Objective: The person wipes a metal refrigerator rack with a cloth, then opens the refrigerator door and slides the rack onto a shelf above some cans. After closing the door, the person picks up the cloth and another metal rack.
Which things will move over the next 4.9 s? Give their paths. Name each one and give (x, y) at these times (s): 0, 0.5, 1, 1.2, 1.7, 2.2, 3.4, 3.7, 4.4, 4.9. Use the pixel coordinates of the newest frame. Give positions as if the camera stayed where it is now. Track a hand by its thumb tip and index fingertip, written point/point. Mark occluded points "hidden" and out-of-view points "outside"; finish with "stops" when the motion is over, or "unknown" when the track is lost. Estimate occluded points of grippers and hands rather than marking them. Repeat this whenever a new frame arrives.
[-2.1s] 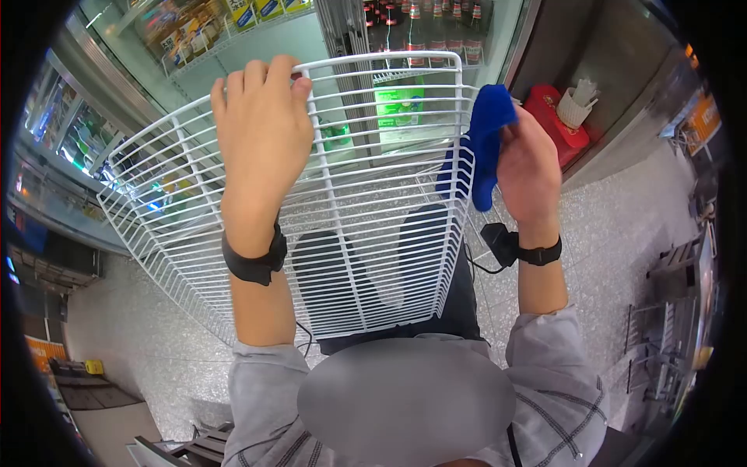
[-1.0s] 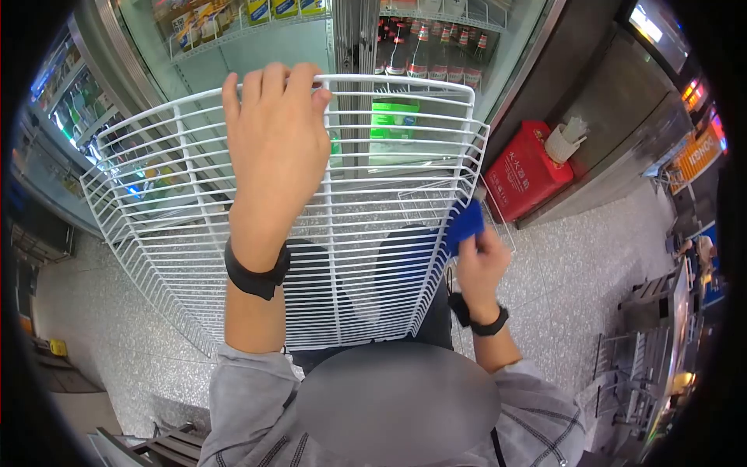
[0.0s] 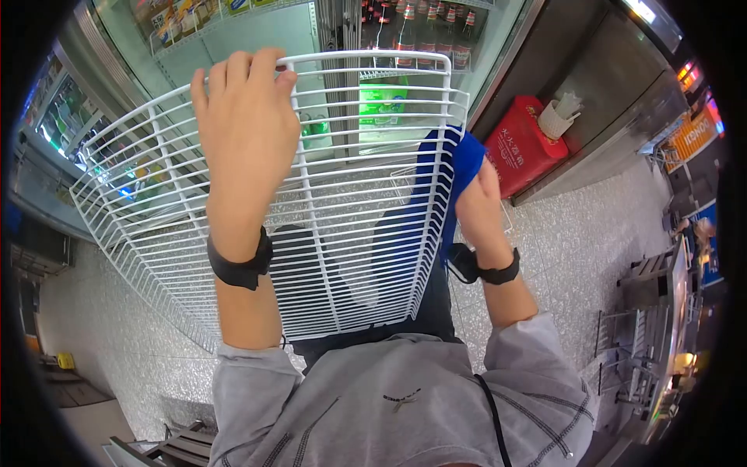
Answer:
large white wire refrigerator rack: (278, 198) (284, 198) (282, 202) (278, 199) (282, 202) (281, 204) (297, 193) (299, 189) (284, 199) (281, 203)
blue cleaning cloth: (444, 181) (436, 182) (437, 183) (446, 188) (440, 161) (434, 170) (441, 167) (444, 163) (436, 168) (436, 168)
left hand: (284, 73)/(279, 57) (299, 75)/(294, 61) (294, 77)/(289, 63) (290, 75)/(285, 59) (297, 73)/(292, 56) (294, 75)/(288, 61) stops
right hand: (461, 151)/(444, 139) (445, 159)/(443, 151) (444, 163)/(438, 152) (462, 173)/(453, 158) (452, 145)/(450, 136) (438, 150)/(430, 144) (443, 139)/(444, 143) (442, 142)/(443, 141) (433, 148)/(430, 139) (430, 147)/(435, 139)

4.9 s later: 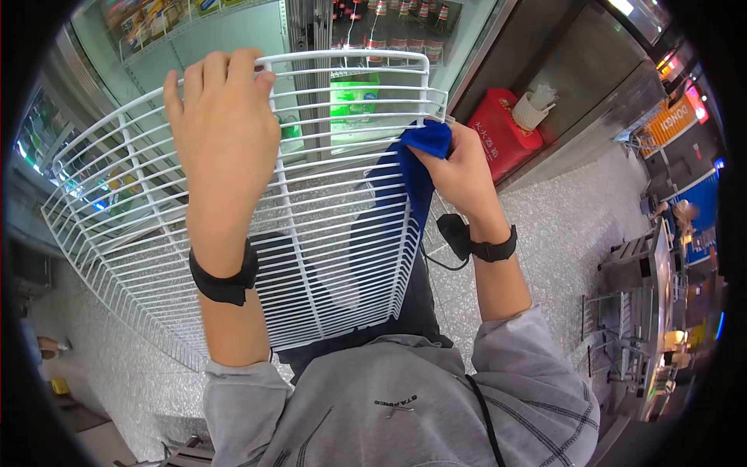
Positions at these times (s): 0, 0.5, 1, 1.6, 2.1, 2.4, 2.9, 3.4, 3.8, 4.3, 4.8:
large white wire refrigerator rack: (253, 212) (258, 210) (259, 212) (255, 218) (263, 218) (260, 217) (268, 218) (268, 212) (269, 216) (261, 220) (260, 222)
blue cleaning cloth: (414, 166) (419, 170) (496, 157) (381, 173) (386, 193) (396, 199) (391, 200) (415, 176) (427, 164) (422, 143) (426, 159)
left hand: (260, 74)/(255, 60) (269, 74)/(263, 56) (270, 75)/(264, 58) (268, 75)/(260, 56) (281, 73)/(272, 54) (277, 75)/(268, 56) (280, 76)/(271, 58) (287, 75)/(275, 56) (283, 74)/(273, 54) (269, 73)/(259, 55) (278, 76)/(268, 58)
right hand: (407, 145)/(412, 135) (417, 149)/(423, 131) (529, 160)/(537, 116) (320, 231)/(293, 156) (329, 237)/(314, 166) (355, 231)/(340, 151) (341, 222)/(341, 142) (374, 210)/(390, 132) (390, 190)/(423, 119) (384, 174)/(410, 96) (395, 189)/(398, 118)

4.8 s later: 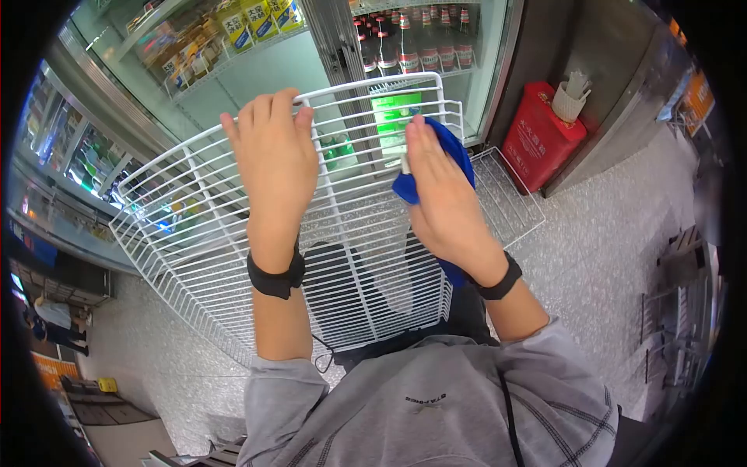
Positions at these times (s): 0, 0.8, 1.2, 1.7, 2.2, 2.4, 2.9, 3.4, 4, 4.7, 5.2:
large white wire refrigerator rack: (303, 228) (304, 237) (300, 227) (298, 231) (304, 233) (299, 235) (302, 230) (319, 219) (341, 228) (352, 240) (355, 241)
blue cleaning cloth: (441, 163) (386, 175) (398, 175) (433, 181) (385, 151) (374, 150) (390, 171) (379, 158) (385, 167) (406, 197) (375, 194)
left hand: (305, 110)/(295, 96) (342, 145)/(297, 93) (344, 145)/(299, 90) (342, 146)/(294, 92) (325, 153)/(311, 87) (336, 164)/(323, 84) (333, 148)/(335, 102) (333, 123)/(338, 97) (352, 142)/(354, 128) (393, 168)/(385, 149) (371, 178)/(356, 166)
right hand: (419, 193)/(409, 130) (391, 195)/(393, 151) (386, 221)/(424, 156) (457, 161)/(454, 136) (377, 194)/(352, 153) (365, 197)/(338, 154) (454, 131)/(428, 131) (444, 208)/(443, 191) (445, 259)/(447, 227) (451, 263)/(451, 238) (454, 261)/(456, 236)

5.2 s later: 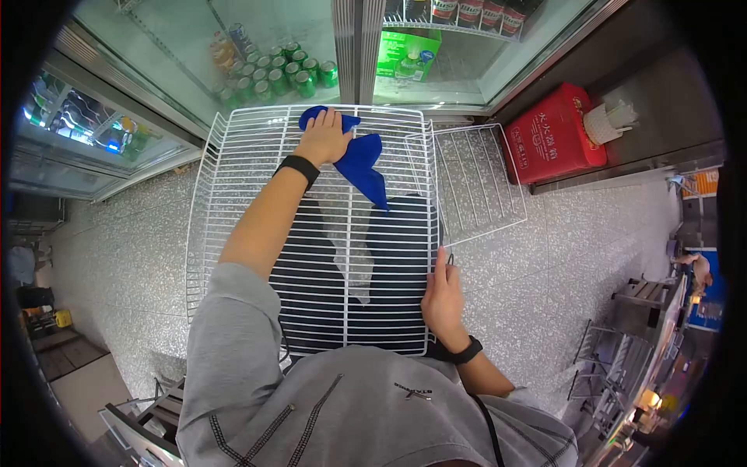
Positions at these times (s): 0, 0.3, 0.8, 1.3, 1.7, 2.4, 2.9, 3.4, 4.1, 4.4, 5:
large white wire refrigerator rack: (315, 222) (312, 221) (323, 225) (315, 232) (308, 236) (311, 224) (300, 231) (284, 226) (423, 163) outside (413, 319)
blue cleaning cloth: (354, 154) (373, 142) (382, 143) (382, 143) (382, 143) (375, 134) (427, 189) (419, 185) (467, 220) hidden hidden
left hand: (353, 135)/(338, 112) (407, 154)/(401, 132) (318, 120)/(301, 99) (181, 252)/(170, 243) (208, 316)/(211, 307) (213, 321)/(219, 305) (211, 321)/(215, 301) (177, 336)/(166, 294) unknown
right hand: (433, 277)/(444, 249) (431, 277)/(443, 249) (432, 278)/(450, 249) (430, 278)/(446, 249) (426, 281)/(445, 248) (369, 163)/(363, 150) (436, 242)/(461, 222) (434, 238)/(443, 222) (473, 214)/(462, 209) unknown

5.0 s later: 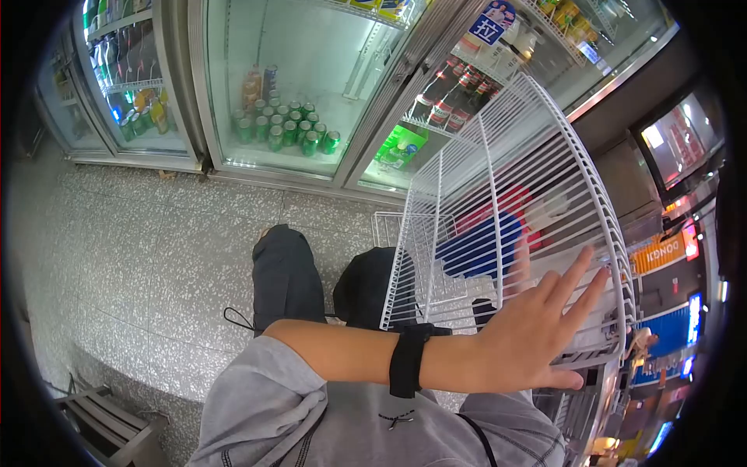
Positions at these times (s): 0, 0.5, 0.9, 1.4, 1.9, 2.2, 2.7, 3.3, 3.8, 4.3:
large white wire refrigerator rack: (484, 210) (478, 225) (477, 235) (483, 229) (544, 235) (547, 246) (557, 257) (550, 242) (540, 253) (543, 238)
blue cleaning cloth: hidden hidden hidden hidden hidden (469, 282) (451, 285) (433, 299) stops
glass refrigerator door with metal frame: (309, 53) (309, 53) (309, 53) (309, 53) (309, 53) (309, 53) (309, 53) (309, 53) (339, 9) (348, 8)
left hand: (570, 385)/(598, 265) (559, 372)/(595, 294) (562, 369)/(591, 308) (550, 368)/(585, 303) (519, 326)/(564, 246) (533, 319)/(539, 218) (557, 312)/(550, 223) (541, 358)/(579, 310) (445, 59)/(418, 40) (458, 62)/(434, 51)

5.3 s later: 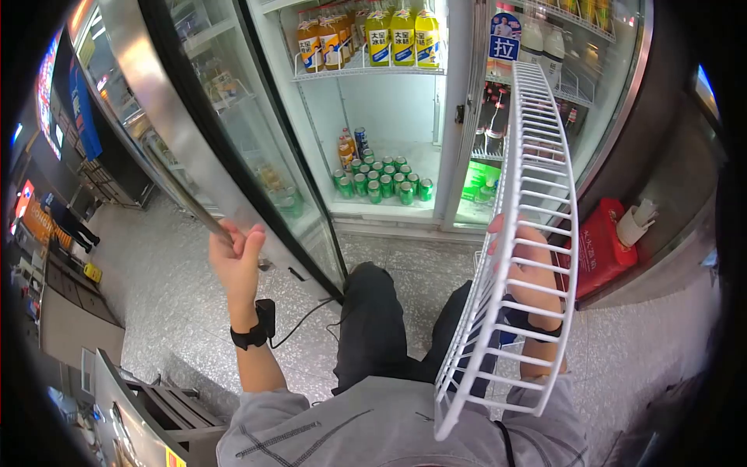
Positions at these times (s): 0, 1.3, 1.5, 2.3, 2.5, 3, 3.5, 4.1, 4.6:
large white wire refrigerator rack: (502, 257) (329, 282) (336, 273) (373, 213) (368, 207) (365, 191) (361, 194) (369, 165) (366, 125)
glass refrigerator door with metal frame: (216, 134) (198, 164) stops
left hand: (258, 230)/(236, 224) (240, 319)/(250, 282) (236, 307)/(246, 273) (286, 263)/(297, 242) (280, 260)/(291, 241) (276, 236)/(290, 226) (262, 254)/(286, 248) (314, 228)/(321, 222) (315, 167)/(321, 163)
right hand: (485, 268)/(493, 224) (326, 301)/(332, 270) (416, 328)/(422, 306) (468, 270)/(457, 260) (453, 262)/(447, 249) (448, 235)/(448, 218) (433, 252)/(442, 228) (399, 208)/(414, 186) (395, 154)/(407, 138)

